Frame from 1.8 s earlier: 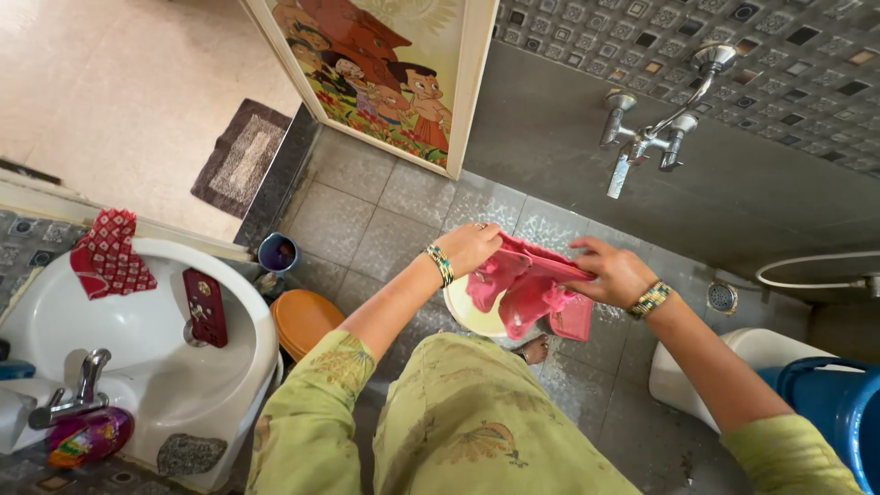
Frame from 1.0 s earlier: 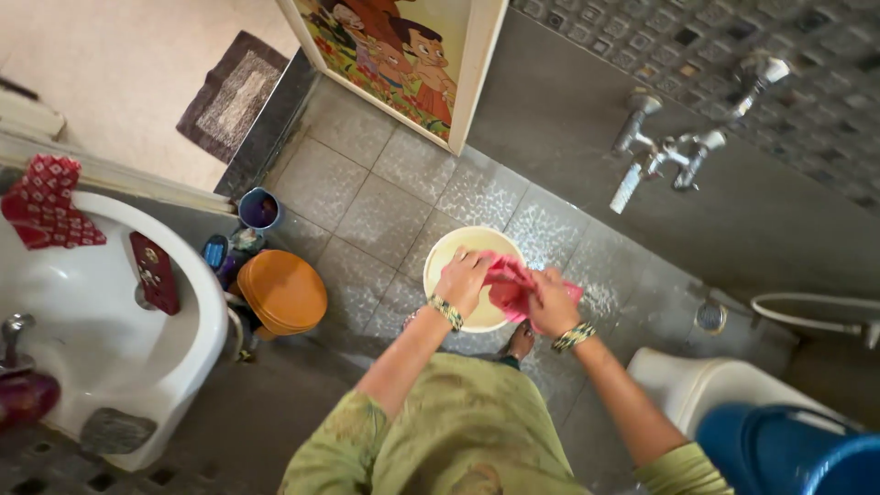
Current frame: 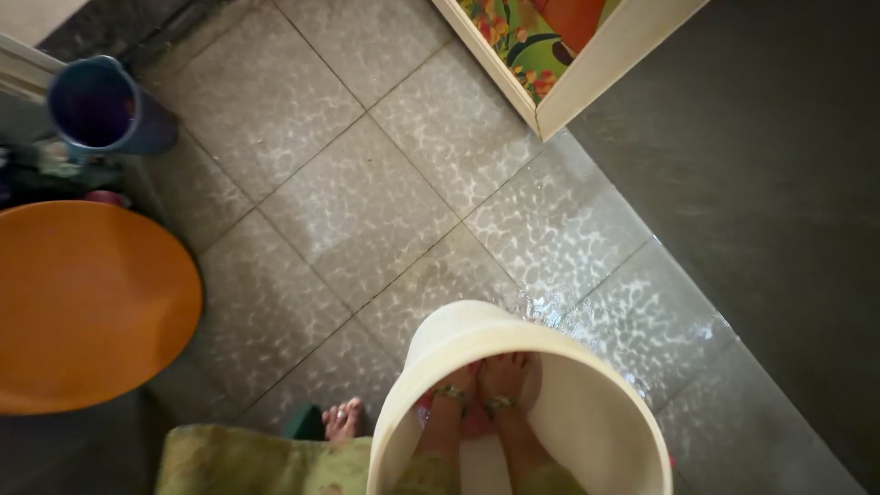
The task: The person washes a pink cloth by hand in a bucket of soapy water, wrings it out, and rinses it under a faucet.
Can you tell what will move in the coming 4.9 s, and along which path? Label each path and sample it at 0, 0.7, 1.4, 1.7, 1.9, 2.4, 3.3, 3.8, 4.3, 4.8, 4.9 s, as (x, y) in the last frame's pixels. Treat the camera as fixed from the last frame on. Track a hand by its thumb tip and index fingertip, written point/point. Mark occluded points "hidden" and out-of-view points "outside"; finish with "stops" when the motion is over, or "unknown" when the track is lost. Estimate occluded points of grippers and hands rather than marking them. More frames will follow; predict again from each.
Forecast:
pink cloth: (472, 399) (469, 381) (476, 384) (473, 374) (471, 449) outside outside outside hidden hidden hidden
left hand: (470, 347)/(472, 322) (469, 348)/(471, 331) (466, 335)/(469, 326) (460, 388)/(471, 369) (493, 485)/(498, 469) outside (559, 426)/(562, 412) outside unknown
right hand: (485, 346)/(495, 324) (489, 346)/(496, 328) (504, 349)/(501, 324) (523, 409)/(521, 376) outside/(538, 473) outside unknown

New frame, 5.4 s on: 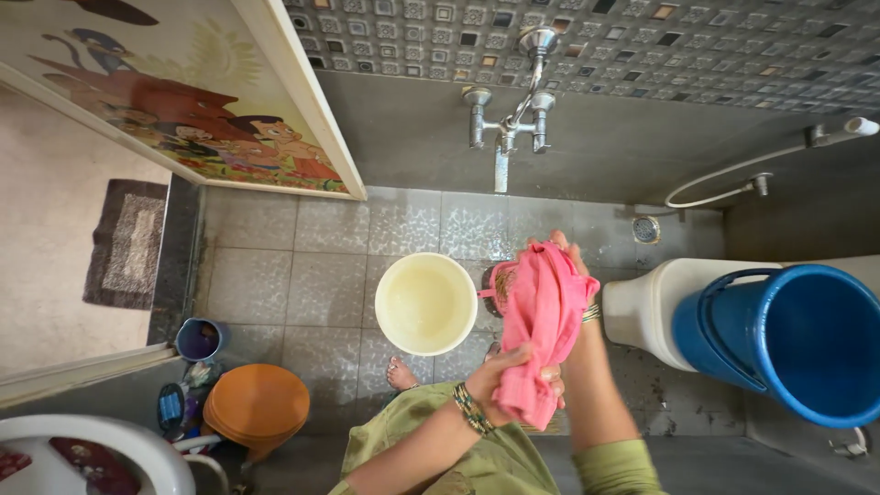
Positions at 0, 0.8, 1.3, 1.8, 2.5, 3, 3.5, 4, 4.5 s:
pink cloth: (542, 319) (485, 278) (448, 297) (569, 290) (542, 267) (500, 275) (465, 254) (476, 261) (520, 270)
left hand: (527, 349)/(542, 350) (465, 295)/(447, 260) (419, 278)/(449, 262) (573, 312)/(574, 269) (546, 287)/(563, 269) (506, 300)/(500, 262) (469, 253)/(463, 243) (480, 245)/(473, 232) (473, 240)/(529, 221)
right hand: (570, 244)/(549, 247) (469, 275)/(477, 249) (457, 392)/(447, 382) (538, 243)/(536, 253) (508, 177)/(523, 186) (512, 141)/(515, 151) (538, 139)/(550, 141) (540, 141)/(549, 143) (521, 247)/(481, 229)

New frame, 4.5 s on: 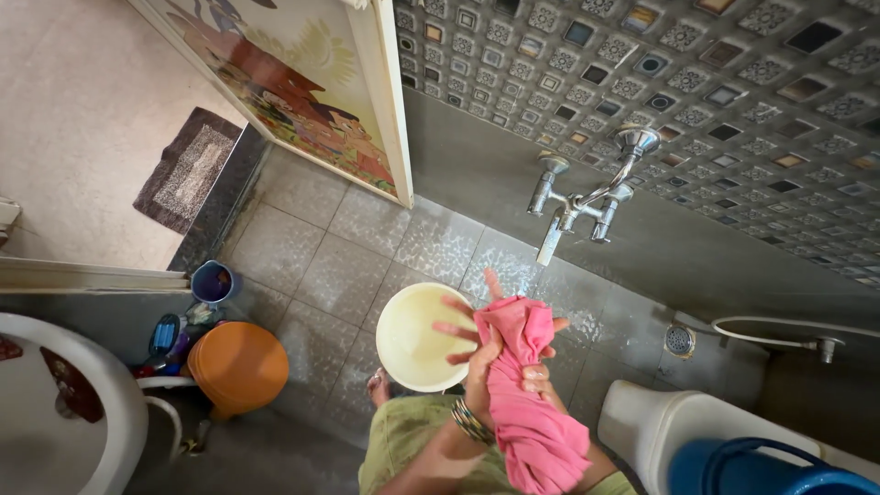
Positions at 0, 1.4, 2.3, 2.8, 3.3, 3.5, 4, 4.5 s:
pink cloth: (525, 385) (446, 423) (393, 394) (387, 414) (386, 419) (379, 420) (383, 424) (387, 427)
left hand: (489, 333)/(553, 337) (475, 439)/(504, 371) (379, 326)/(394, 321) (364, 349)/(398, 332) (368, 344)/(396, 348) (338, 334)/(389, 352) (367, 342)/(378, 346) (367, 354)/(387, 359)
right hand: (535, 356)/(502, 318) (441, 427)/(461, 376) (397, 483)/(385, 480) (388, 474)/(396, 470) (367, 463)/(374, 471) (373, 473)/(384, 482) (376, 471)/(397, 488) (382, 466)/(403, 481)

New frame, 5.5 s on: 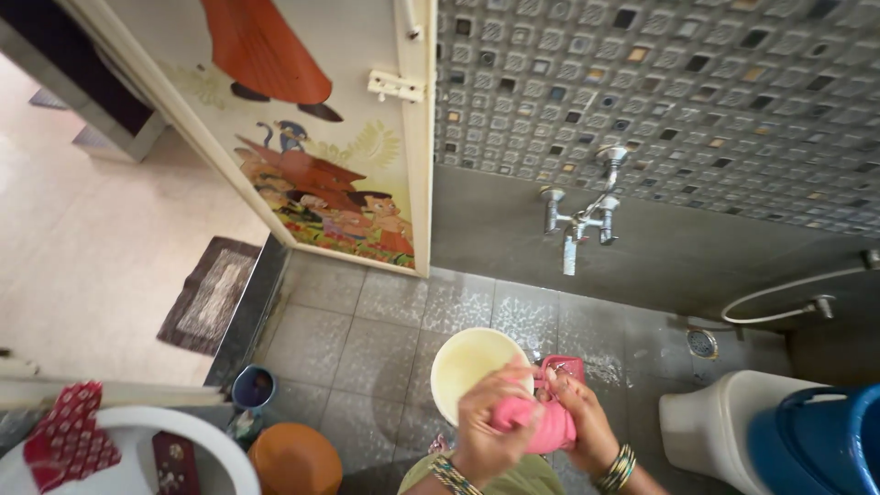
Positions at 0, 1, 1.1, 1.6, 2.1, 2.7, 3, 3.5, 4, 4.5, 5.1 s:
pink cloth: (538, 422) (497, 366) (518, 394) (485, 434) (463, 436) (474, 447) (476, 442) (508, 452) (549, 443) (547, 441) (511, 376)
left hand: (535, 410)/(530, 402) (554, 445)/(552, 420) (485, 356)/(464, 327) (467, 373)/(503, 378) (441, 387)/(458, 375) (421, 411)/(415, 376) (412, 401)/(442, 363) (489, 438)/(463, 418) outside/(599, 494) outside (534, 434)/(526, 421)
right hand: (553, 380)/(550, 392) (466, 331)/(487, 337) (459, 325)/(483, 329) (437, 442)/(453, 432) (484, 486)/(519, 486) (540, 445)/(557, 475) (534, 445)/(561, 474) (574, 415)/(587, 448) (514, 401)/(534, 422) (498, 412)/(522, 410) (482, 327)/(501, 340)

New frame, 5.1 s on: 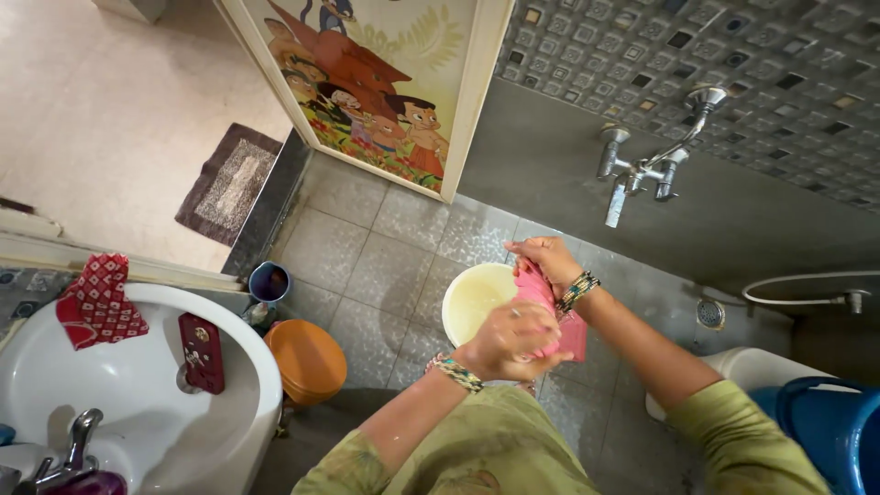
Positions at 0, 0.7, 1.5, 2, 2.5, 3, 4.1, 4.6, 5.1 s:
pink cloth: (536, 298) (516, 344) (504, 371) (515, 358) (503, 352) (499, 398) (488, 392) (505, 384) (582, 388)
left hand: (556, 355)/(548, 342) (542, 316)/(543, 296) (494, 344)/(527, 351) (504, 355)/(526, 347) (467, 307)/(509, 315) (476, 355)/(510, 358) (453, 317)/(492, 320) (448, 334)/(486, 319) (596, 416)/(584, 411)
right hand: (510, 247)/(528, 263) (489, 256)/(509, 275) (504, 353)/(515, 313) (513, 312)/(548, 311) (534, 392)/(538, 383) (508, 452)/(491, 417) (493, 471)/(502, 464) (531, 433)/(550, 413) (609, 309)/(588, 343)

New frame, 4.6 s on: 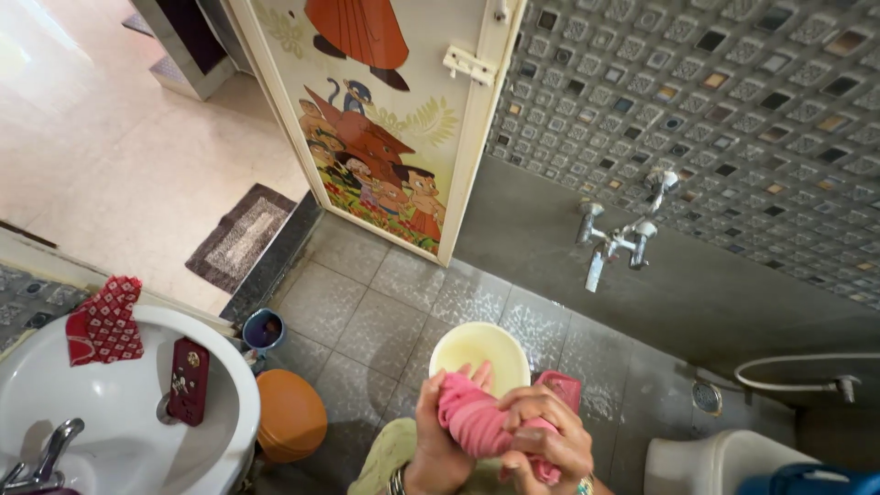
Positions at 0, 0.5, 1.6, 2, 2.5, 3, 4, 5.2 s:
pink cloth: (484, 421) (552, 421) (534, 420) (533, 372) (503, 307) (469, 315) (440, 333) (441, 246)
left hand: (435, 376)/(473, 366) (558, 437)/(546, 430) (590, 474)/(584, 471) (562, 428)/(570, 429) (508, 343)/(478, 286) (476, 322)/(468, 279) (454, 304)/(466, 254) (409, 320)/(414, 304)
right hand: (500, 454)/(520, 441) (581, 354)/(563, 386) (485, 374)/(502, 397) (507, 321)/(512, 338) (514, 259)/(502, 282) (489, 325)/(497, 279) (527, 282)/(514, 274) (481, 334)/(477, 326)

